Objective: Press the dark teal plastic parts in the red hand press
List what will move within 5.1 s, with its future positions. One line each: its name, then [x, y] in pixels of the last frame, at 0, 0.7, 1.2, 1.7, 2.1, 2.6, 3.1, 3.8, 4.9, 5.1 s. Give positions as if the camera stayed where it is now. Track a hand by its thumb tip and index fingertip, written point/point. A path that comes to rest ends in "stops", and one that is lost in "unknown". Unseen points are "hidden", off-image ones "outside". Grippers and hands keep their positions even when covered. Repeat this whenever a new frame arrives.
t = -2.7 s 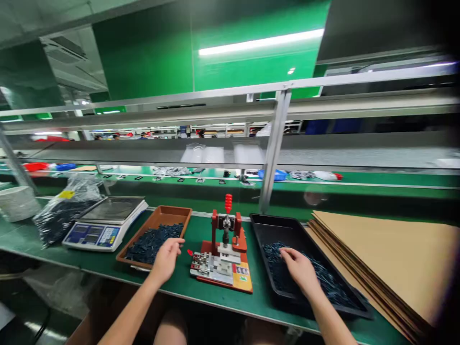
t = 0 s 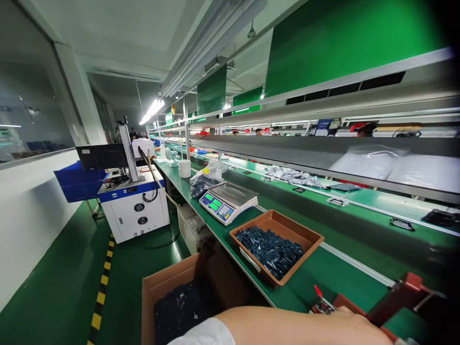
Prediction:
small red-tipped toggle clamp handle: [318, 291] [324, 284] [318, 282] [320, 282] [322, 283] [320, 283] [318, 282] [318, 282] [337, 300] [340, 304]
left hand: outside [338, 301]/[329, 276] [329, 287]/[329, 286] [326, 284]/[331, 288] [335, 295]/[328, 280] [356, 324]/[347, 301] outside outside outside/[354, 293] [365, 328]/[340, 275]

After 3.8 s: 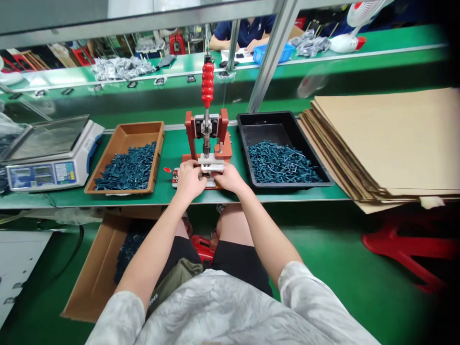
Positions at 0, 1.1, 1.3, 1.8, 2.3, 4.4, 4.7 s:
small red-tipped toggle clamp handle: [167, 170] [179, 171] [181, 171] hidden hidden hidden [167, 175]
left hand: [203, 178]/[205, 175] [198, 179]/[183, 157] [191, 173]/[172, 154] [195, 178]/[179, 157] [196, 174]/[183, 156] [171, 166]/[181, 166] [177, 181]/[167, 171]
right hand: [211, 173]/[205, 169] [215, 172]/[211, 166] [213, 173]/[209, 168] [213, 173]/[208, 170] [213, 173]/[208, 171] [209, 175]/[211, 173] [217, 174]/[217, 174]

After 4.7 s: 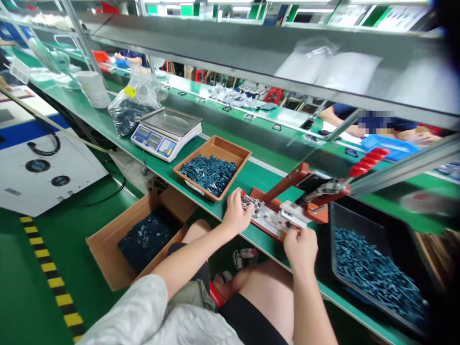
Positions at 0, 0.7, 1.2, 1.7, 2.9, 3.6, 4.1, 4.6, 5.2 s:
dark teal plastic part: hidden hidden hidden [392, 266] [308, 237] [297, 226] hidden hidden hidden
left hand: [252, 207]/[244, 191] [171, 228]/[169, 230] [210, 175]/[206, 173] [210, 163]/[207, 162] [273, 207]/[274, 210] [274, 212]/[274, 210] [270, 220]/[270, 215] [271, 220]/[270, 215] [272, 210]/[273, 204]
right hand: [292, 226]/[288, 226] [327, 256]/[321, 247] [350, 252]/[346, 255] [382, 255]/[370, 252] [310, 238]/[302, 235] [300, 229]/[295, 228] [287, 221]/[283, 213] [283, 219]/[279, 212] [285, 219]/[280, 211]

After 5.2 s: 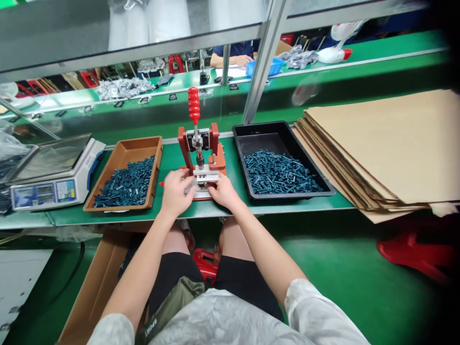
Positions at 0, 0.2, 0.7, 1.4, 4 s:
red ribbed press lever: [193, 105] [193, 105] [193, 105] [195, 95] [192, 106]
left hand: [191, 185]/[190, 178] [163, 169]/[164, 160] [174, 149]/[169, 134] [209, 98]/[205, 71] [136, 190]/[136, 186]
right hand: [207, 183]/[201, 179] [208, 183]/[201, 180] [209, 181]/[205, 179] [212, 181]/[206, 179] [263, 175]/[265, 179]

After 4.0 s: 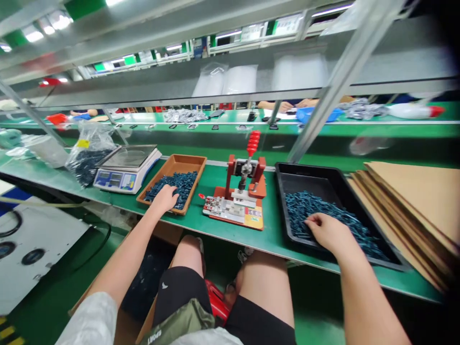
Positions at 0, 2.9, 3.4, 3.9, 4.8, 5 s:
right hand: [303, 219]/[305, 223] [243, 208]/[239, 204] [240, 208]/[235, 202] [240, 208]/[234, 202] [244, 209]/[237, 202] [244, 210]/[237, 203]

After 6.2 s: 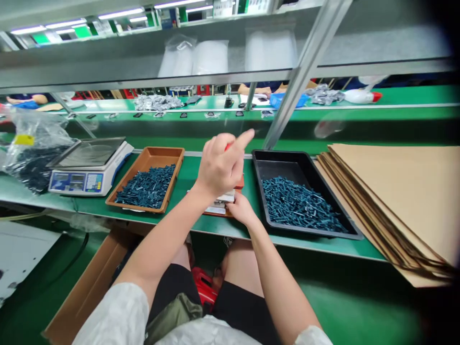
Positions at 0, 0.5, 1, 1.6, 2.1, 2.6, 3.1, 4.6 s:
red ribbed press lever: [229, 148] [224, 129] stops
left hand: [240, 149]/[250, 133] [203, 186]/[194, 170] [183, 188]/[190, 186] [176, 255]/[188, 255] [127, 234]/[129, 226] [149, 198]/[150, 198] [150, 195]/[149, 196] outside/[177, 338]
right hand: [227, 200]/[222, 196] [222, 199]/[218, 193] [219, 197]/[215, 192] [187, 265]/[182, 259] unknown

